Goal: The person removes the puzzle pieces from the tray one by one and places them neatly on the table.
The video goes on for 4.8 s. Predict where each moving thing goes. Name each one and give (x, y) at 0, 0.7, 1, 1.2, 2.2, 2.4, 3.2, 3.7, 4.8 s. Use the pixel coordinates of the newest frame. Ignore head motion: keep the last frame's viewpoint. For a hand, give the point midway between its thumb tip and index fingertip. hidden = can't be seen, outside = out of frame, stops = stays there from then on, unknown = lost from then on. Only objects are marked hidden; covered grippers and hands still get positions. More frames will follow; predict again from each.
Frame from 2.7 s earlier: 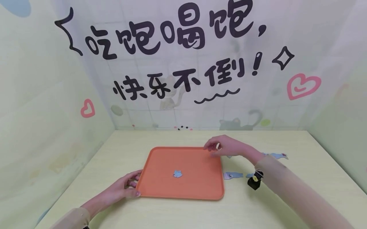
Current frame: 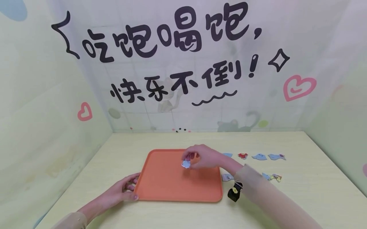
small light blue puzzle piece: (186, 164) (209, 156) (222, 155) (231, 156) (276, 160) (282, 162) (291, 172) (293, 178) (292, 176)
right hand: (179, 164) (202, 155) (215, 154) (224, 154) (268, 158) (274, 161) (283, 172) (285, 176) (284, 175)

